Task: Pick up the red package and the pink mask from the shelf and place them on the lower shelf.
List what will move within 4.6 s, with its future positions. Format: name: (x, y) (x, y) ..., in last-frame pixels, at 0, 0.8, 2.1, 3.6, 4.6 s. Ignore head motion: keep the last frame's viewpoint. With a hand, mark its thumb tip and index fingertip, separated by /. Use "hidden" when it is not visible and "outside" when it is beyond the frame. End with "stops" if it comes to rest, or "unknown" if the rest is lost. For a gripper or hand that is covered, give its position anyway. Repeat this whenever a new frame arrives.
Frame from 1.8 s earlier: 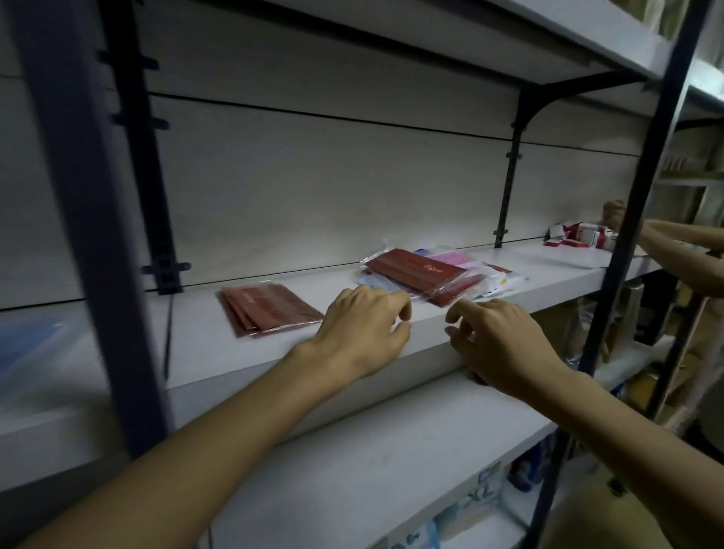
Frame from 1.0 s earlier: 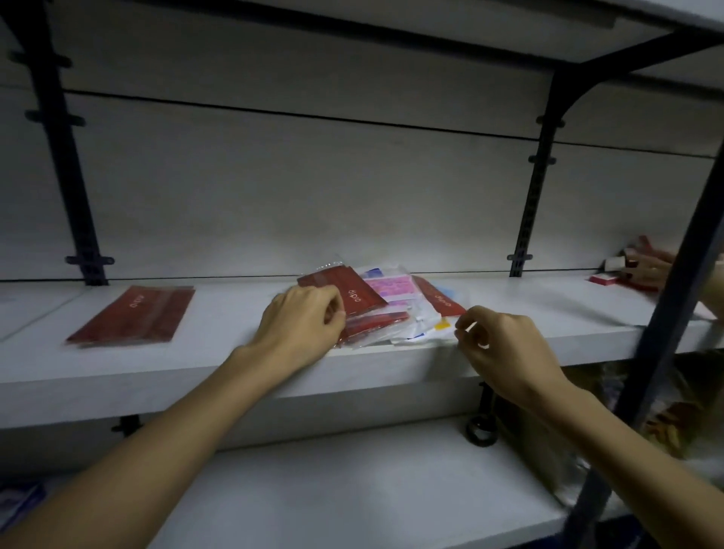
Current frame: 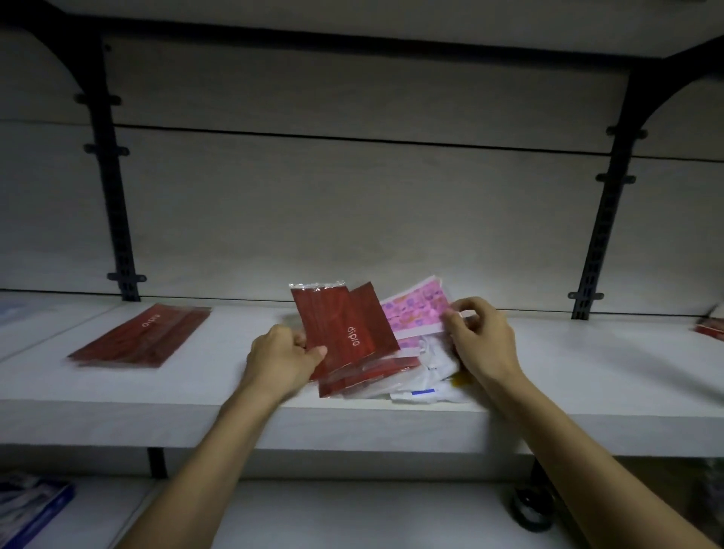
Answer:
red packaged mask: (330, 327) (335, 318) (301, 299) (20, 335) (132, 330)
pink patterned mask in clear bag: (414, 308) (425, 333) (459, 295) (183, 315) (200, 273)
left hand: (323, 345)/(312, 357) (324, 333)/(319, 336) (287, 327)/(282, 327) outside (114, 318)/(100, 308)
right hand: (447, 308)/(446, 313) (459, 303)/(482, 303) (481, 287)/(491, 289) (204, 298)/(218, 305) (209, 263)/(222, 268)

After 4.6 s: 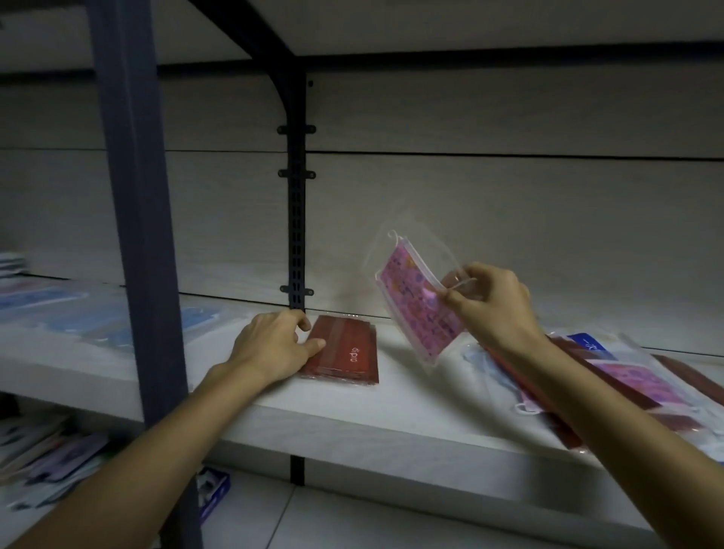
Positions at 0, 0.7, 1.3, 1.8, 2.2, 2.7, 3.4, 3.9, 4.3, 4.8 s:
pink patterned mask in clear bag: (421, 298) (278, 355) outside outside outside outside outside outside stops
left hand: (325, 334)/(308, 323) (121, 435)/(110, 433) outside outside outside outside outside outside outside outside
right hand: (432, 288)/(443, 293) (291, 344)/(309, 351) outside outside outside outside outside outside outside outside

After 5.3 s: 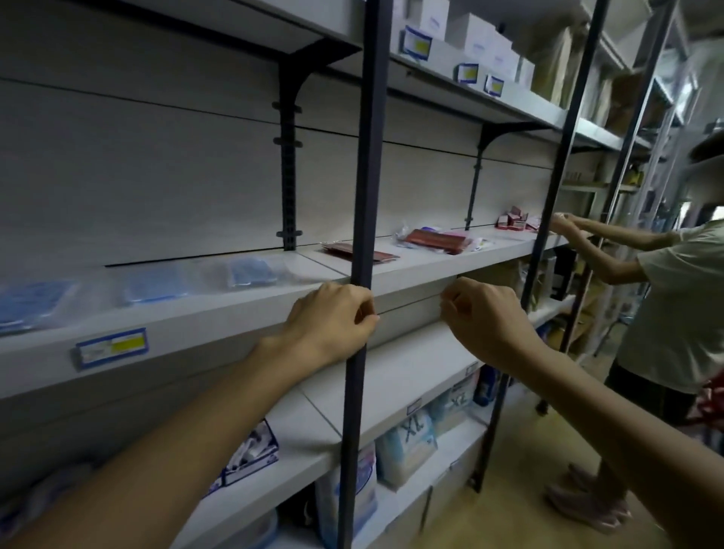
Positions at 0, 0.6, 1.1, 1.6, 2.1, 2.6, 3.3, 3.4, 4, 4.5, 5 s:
red packaged mask: (437, 238) (437, 238) (437, 238) (437, 238) (437, 238) (437, 238) (435, 243) (433, 243) (434, 239) (437, 237) (449, 222)
pink patterned mask in clear bag: hidden (456, 235) (456, 235) (456, 235) (456, 235) (456, 235) (456, 235) (456, 236) (462, 232) (465, 219) (484, 203)
left hand: (381, 313)/(374, 314) (450, 272)/(445, 276) (495, 266)/(490, 269) (487, 250)/(483, 253) (451, 231)/(448, 233) (441, 237)/(434, 241) (441, 240)/(428, 237) (438, 241)/(427, 238) (435, 237)/(432, 239) (437, 235)/(434, 238) (451, 222)/(449, 222)
right hand: (442, 299)/(441, 295) (481, 270)/(478, 268) (518, 261)/(514, 259) (511, 252)/(507, 252) (477, 227)/(472, 228) (454, 226)/(449, 226) (450, 231)/(439, 235) (447, 232)/(441, 235) (456, 224)/(452, 225) (460, 218)/(462, 219) (477, 203)/(479, 201)

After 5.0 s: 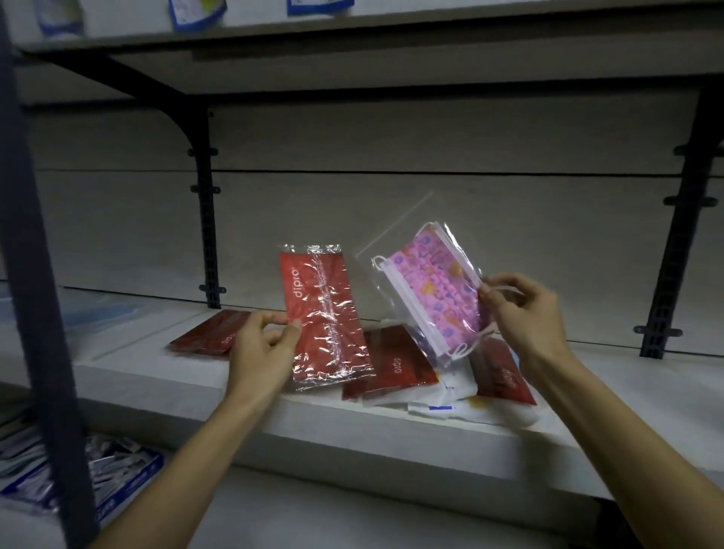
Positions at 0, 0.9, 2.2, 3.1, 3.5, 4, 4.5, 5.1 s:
red packaged mask: (325, 317) (27, 384) outside outside outside outside outside outside
pink patterned mask in clear bag: (434, 291) (169, 340) outside outside outside outside stops
left hand: (298, 318)/(292, 318) outside outside outside outside outside outside outside
right hand: (481, 288)/(480, 285) (238, 345)/(223, 332) outside outside outside outside outside outside

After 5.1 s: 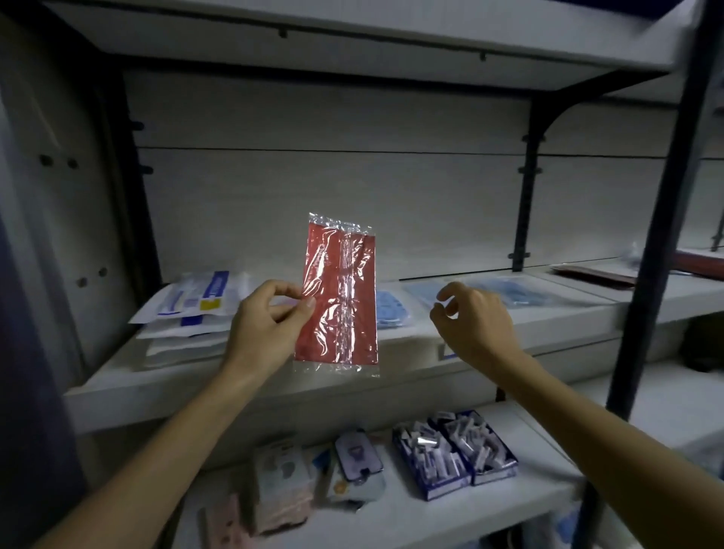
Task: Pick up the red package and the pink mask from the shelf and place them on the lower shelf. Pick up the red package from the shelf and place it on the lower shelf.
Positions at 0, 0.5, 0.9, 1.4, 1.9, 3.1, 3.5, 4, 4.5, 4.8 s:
red packaged mask: (339, 295) (588, 296) (703, 290) outside outside (648, 264) (653, 267) (659, 267) stops
left hand: (311, 297)/(306, 295) (529, 301)/(519, 299) (638, 293)/(626, 293) (714, 265)/(703, 263) outside (607, 261)/(602, 261) (615, 253)/(605, 251) (673, 251)/(664, 249) (700, 260)/(683, 264) (689, 266)/(675, 274)
right hand: (433, 299)/(437, 290) (646, 297)/(640, 286) outside outside outside (669, 245)/(661, 245) (664, 240)/(655, 240) outside/(721, 240) (710, 250)/(704, 251) (707, 254)/(705, 260)

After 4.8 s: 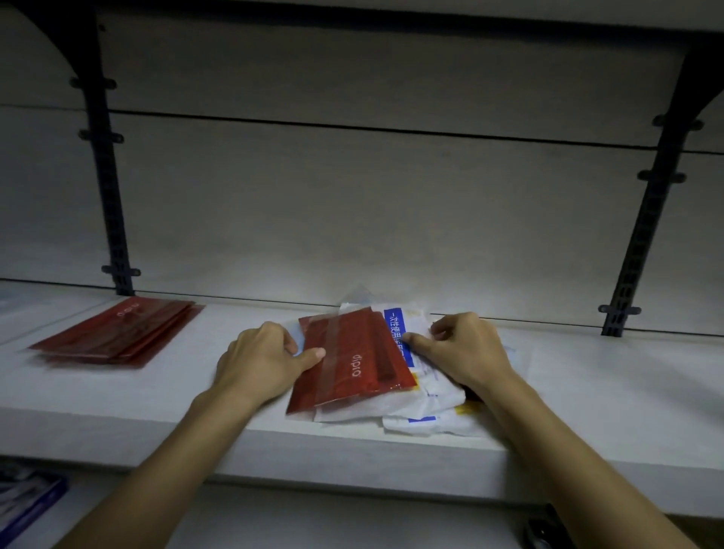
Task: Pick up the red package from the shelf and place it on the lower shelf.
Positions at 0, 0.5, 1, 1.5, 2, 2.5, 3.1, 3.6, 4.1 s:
red packaged mask: (337, 360) (318, 353) (313, 331) (299, 318) (299, 323) (158, 336) outside (3, 304) (91, 294)
red packaged mask: (387, 351) (387, 351) (387, 351) (365, 348) (388, 323) (318, 286) (87, 304) (24, 301) (89, 280)
left hand: (324, 344)/(293, 353) (299, 339)/(285, 340) (291, 312)/(279, 319) (274, 299)/(266, 304) (278, 292)/(274, 306) (142, 297)/(134, 320) outside (17, 277)/(19, 277) (80, 271)/(87, 272)
right hand: (402, 329)/(431, 342) (417, 333)/(430, 333) (409, 317)/(420, 333) (379, 349)/(406, 345) (424, 323)/(434, 324) (370, 293)/(380, 299) (208, 304)/(214, 311) (153, 307)/(157, 311) (187, 292)/(191, 296)

